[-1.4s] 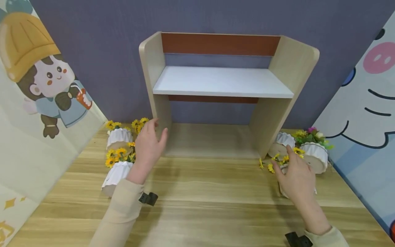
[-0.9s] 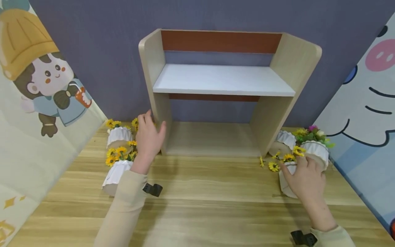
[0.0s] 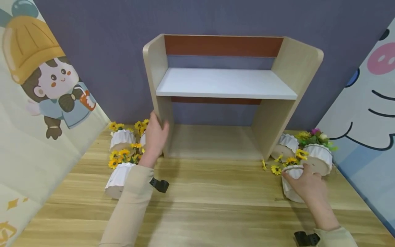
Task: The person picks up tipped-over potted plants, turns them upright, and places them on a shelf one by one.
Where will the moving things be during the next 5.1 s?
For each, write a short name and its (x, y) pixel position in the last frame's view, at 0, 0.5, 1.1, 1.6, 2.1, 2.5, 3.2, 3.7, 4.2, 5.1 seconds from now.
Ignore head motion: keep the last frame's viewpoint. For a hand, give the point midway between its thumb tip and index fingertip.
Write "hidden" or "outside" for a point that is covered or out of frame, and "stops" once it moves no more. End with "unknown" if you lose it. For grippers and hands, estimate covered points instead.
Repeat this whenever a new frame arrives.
white pot of yellow sunflowers: (294, 180) (295, 180) (295, 179) (290, 178) (287, 180) (289, 181) (288, 181) (288, 180) (286, 179) (272, 159)
right hand: (299, 169) (299, 170) (300, 173) (293, 173) (292, 180) (295, 183) (297, 178) (300, 174) (299, 173) (283, 146)

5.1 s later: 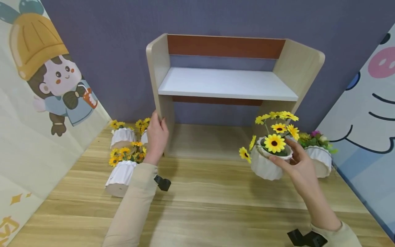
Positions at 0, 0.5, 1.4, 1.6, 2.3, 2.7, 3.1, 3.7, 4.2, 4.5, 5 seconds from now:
white pot of yellow sunflowers: (272, 158) (257, 143) (237, 105) (230, 98) (217, 82) (207, 76) (197, 75) (193, 70) stops
right hand: (284, 146) (268, 129) (246, 88) (239, 81) (223, 63) (212, 57) (201, 58) (196, 53) (196, 51) (196, 51) (198, 57)

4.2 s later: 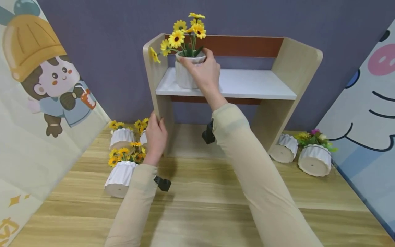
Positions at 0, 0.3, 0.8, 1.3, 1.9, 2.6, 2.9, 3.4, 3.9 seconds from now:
right hand: (193, 50) (193, 50) (196, 56) (201, 63) (214, 72) (233, 83) (236, 95) (249, 107) (263, 124)

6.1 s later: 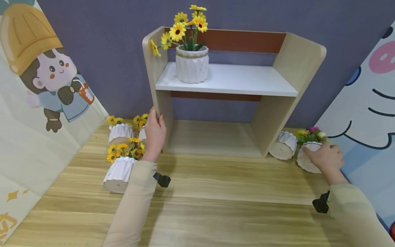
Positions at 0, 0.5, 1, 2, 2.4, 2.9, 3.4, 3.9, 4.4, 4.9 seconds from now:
white pot of mixed colorful flowers: (311, 154) (312, 154) (312, 154) (314, 157) (314, 158) (316, 163) (315, 168) (316, 174) stops
right hand: (319, 145) (320, 146) (319, 144) (319, 153) (323, 157) (326, 164) (326, 170) (330, 176) (321, 172) (321, 169)

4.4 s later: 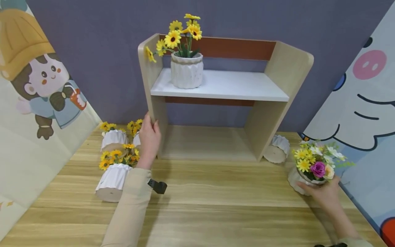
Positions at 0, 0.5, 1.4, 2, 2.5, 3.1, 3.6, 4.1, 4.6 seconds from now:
white pot of mixed colorful flowers: (308, 178) (307, 179) (308, 177) (309, 168) (308, 161) (305, 151) (299, 143) (293, 136) (285, 126)
right hand: (313, 174) (312, 171) (320, 172) (322, 165) (319, 158) (317, 144) (311, 135) (302, 127) (293, 115)

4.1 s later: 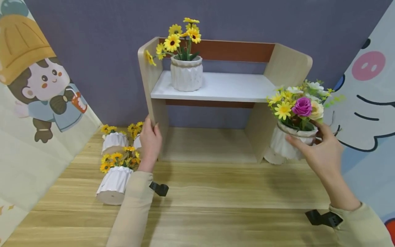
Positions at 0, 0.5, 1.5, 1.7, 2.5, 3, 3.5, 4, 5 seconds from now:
white pot of mixed colorful flowers: (293, 137) (285, 128) (272, 102) (269, 98) (248, 84) (237, 81) (228, 77) (225, 74) (223, 74)
right hand: (302, 129) (293, 117) (282, 89) (278, 85) (255, 70) (242, 67) (233, 64) (228, 61) (229, 60)

